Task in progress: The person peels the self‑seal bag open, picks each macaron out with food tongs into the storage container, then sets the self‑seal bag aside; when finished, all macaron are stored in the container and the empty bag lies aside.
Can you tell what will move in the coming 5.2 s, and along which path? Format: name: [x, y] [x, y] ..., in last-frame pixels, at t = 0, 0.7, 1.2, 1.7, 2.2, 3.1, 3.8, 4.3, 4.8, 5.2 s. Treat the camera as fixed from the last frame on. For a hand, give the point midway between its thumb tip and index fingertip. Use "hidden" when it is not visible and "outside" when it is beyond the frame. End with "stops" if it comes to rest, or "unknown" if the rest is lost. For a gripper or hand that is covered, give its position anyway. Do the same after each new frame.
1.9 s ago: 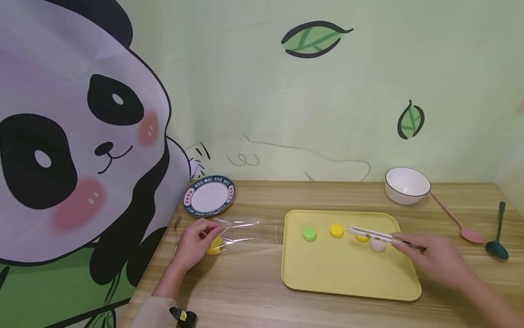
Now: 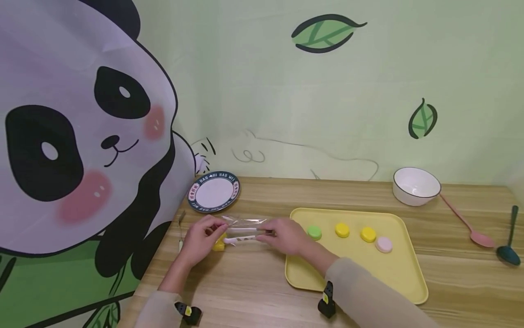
white food tongs: [248, 234] [247, 235] [246, 234] [244, 235] [247, 234] [276, 230] [358, 243] [412, 268] [423, 273] [390, 246]
yellow macaron: [221, 237] [221, 237] [221, 237] [221, 236] [224, 234] [251, 230] [324, 237] [371, 260] [379, 264] [377, 265]
right hand: [254, 228] [253, 228] [254, 227] [250, 228] [254, 228] [283, 226] [361, 242] [411, 266] [421, 268] [389, 244]

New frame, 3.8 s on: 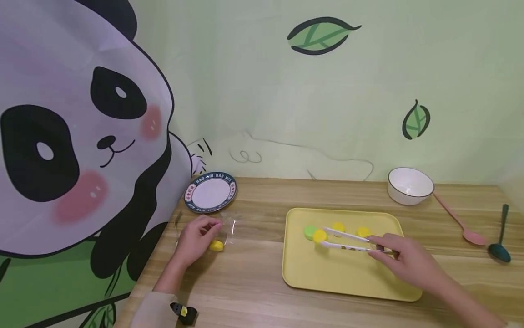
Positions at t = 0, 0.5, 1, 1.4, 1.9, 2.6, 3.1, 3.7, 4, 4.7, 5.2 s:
white food tongs: [354, 242] [406, 267] [417, 271] [384, 245] [322, 227] [302, 222] [301, 226] [273, 232] [260, 235] [244, 242] [246, 241]
yellow macaron: [320, 236] [366, 258] [373, 262] stops
right hand: [356, 241] [405, 264] [415, 266] [384, 243] [322, 226] [304, 221] [305, 225] [279, 227] [266, 228] [252, 234] [253, 232]

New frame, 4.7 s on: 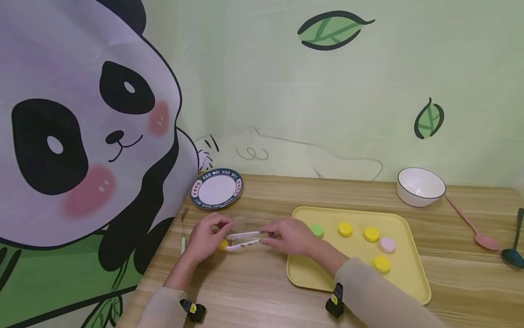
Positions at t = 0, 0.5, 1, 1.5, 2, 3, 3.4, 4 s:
white food tongs: [250, 240] [251, 239] [249, 239] [263, 235] [304, 230] [382, 251] [385, 263] [416, 242]
yellow macaron: [223, 244] [224, 241] [224, 242] [237, 239] [272, 230] [344, 246] [344, 258] [341, 260]
right hand: [257, 232] [259, 230] [257, 230] [271, 228] [311, 227] [386, 250] [386, 259] [412, 242]

